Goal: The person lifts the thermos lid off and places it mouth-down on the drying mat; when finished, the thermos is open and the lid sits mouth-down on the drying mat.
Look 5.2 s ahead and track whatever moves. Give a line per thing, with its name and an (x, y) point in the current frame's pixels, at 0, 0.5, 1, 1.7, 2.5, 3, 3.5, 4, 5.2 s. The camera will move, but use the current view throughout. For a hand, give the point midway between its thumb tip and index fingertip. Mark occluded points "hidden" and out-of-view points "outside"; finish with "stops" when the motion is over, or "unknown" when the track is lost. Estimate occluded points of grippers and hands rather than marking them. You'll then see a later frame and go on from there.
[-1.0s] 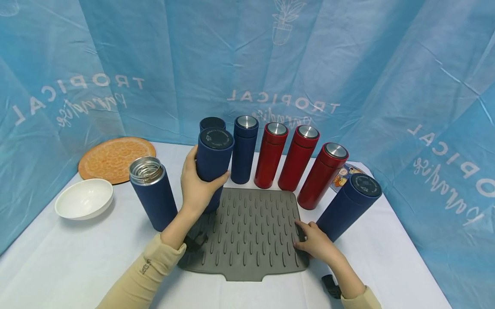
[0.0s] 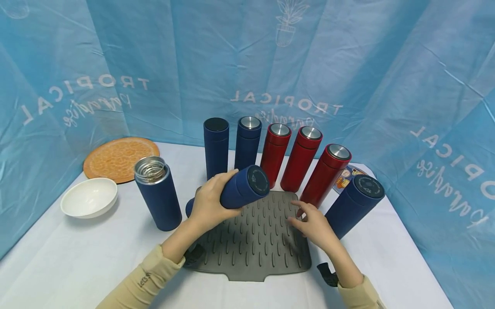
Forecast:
navy blue thermos body: (224, 195) (226, 200) (225, 203) stops
navy lid with printed black top: (254, 182) (264, 194) (269, 203) stops
left hand: (235, 189) (241, 197) (247, 203) (246, 204) (243, 206) stops
right hand: (283, 211) (278, 185) (261, 197) (258, 201) (258, 211) (258, 197) (261, 198) (261, 202) (259, 197)

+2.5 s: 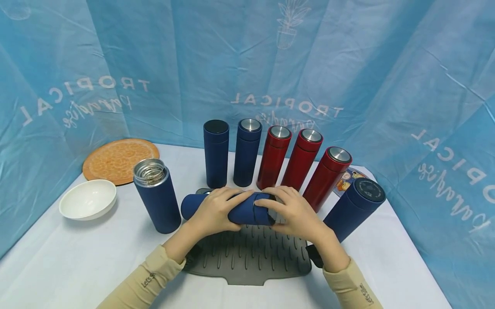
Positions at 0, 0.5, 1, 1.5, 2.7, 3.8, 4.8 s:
right hand: (257, 214) (258, 200) stops

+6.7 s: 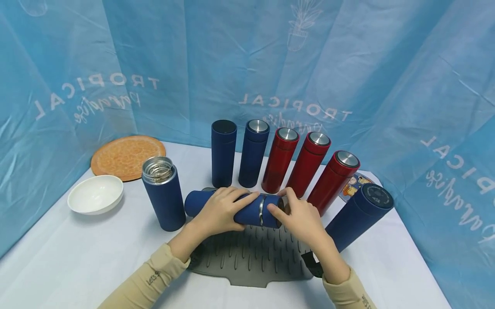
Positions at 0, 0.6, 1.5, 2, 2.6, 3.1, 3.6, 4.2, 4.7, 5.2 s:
navy blue thermos body: (228, 208) (229, 206) (228, 189) (217, 171) (204, 163) (194, 158) (189, 159) stops
navy lid with printed black top: (272, 211) (274, 207) (288, 204) (287, 210) (285, 212) (284, 214) (282, 213) (279, 212) (270, 204) (256, 196)
left hand: (248, 210) (247, 208) (235, 184) (217, 161) (201, 149) (190, 147) (185, 146) (184, 146) stops
right hand: (269, 200) (267, 203) (280, 201) (279, 206) (276, 208) (275, 209) (273, 209) (271, 208) (262, 200) (246, 194)

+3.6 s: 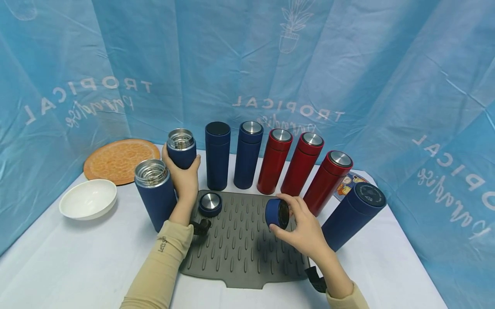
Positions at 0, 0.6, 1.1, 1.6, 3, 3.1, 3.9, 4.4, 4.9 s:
navy lid with printed black top: (277, 214) (274, 213) (265, 205) (251, 198) (234, 206) stops
left hand: (179, 149) (178, 149) (175, 151) (175, 152) (175, 152) (175, 152) (201, 156) (212, 152) (211, 146)
right hand: (268, 210) (265, 209) (257, 201) (241, 195) (226, 205) stops

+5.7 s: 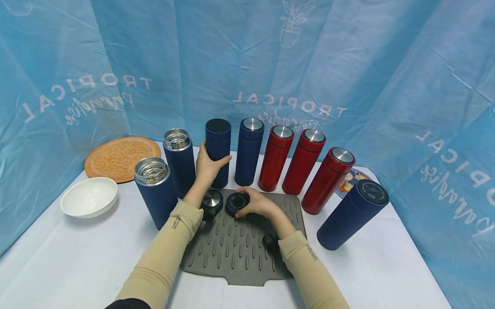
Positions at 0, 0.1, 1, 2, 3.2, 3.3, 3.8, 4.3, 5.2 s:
navy blue thermos body: (219, 159) (219, 159) (218, 155) (216, 170) (229, 192) (229, 193) (230, 198) stops
navy lid with plain black top: (218, 128) (218, 128) (218, 125) (217, 134) (275, 189) (276, 191) (274, 198) (275, 202) (276, 202)
left hand: (213, 147) (213, 147) (214, 143) (215, 157) (246, 190) (246, 191) (245, 199) stops
right hand: (230, 203) (230, 204) (230, 204) (231, 200) (270, 179) (269, 182) (267, 196) (269, 204) (272, 197)

